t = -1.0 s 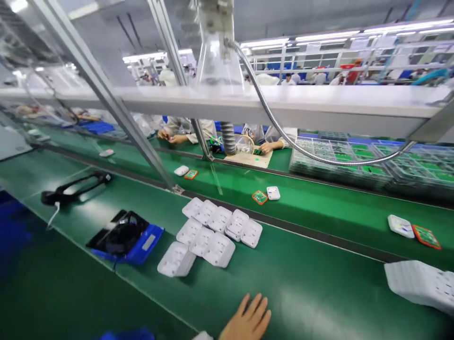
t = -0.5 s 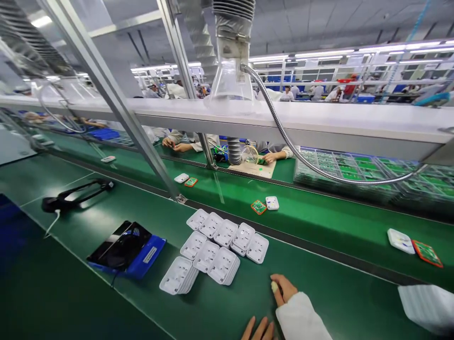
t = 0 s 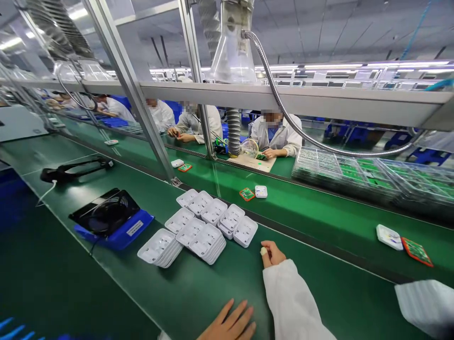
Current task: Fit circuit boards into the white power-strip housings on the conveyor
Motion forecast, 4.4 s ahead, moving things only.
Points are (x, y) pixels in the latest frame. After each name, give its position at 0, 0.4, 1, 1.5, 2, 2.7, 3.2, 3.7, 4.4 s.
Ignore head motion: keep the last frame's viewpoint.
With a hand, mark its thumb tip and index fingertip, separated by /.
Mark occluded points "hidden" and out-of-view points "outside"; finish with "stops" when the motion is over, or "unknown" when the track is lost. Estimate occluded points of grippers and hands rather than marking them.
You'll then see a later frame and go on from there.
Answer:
right hand: (264, 248)/(262, 243) (274, 267)/(274, 256) (308, 266)/(314, 259) (333, 269)/(339, 267) (330, 273)/(332, 268) (332, 275)/(332, 270) stops

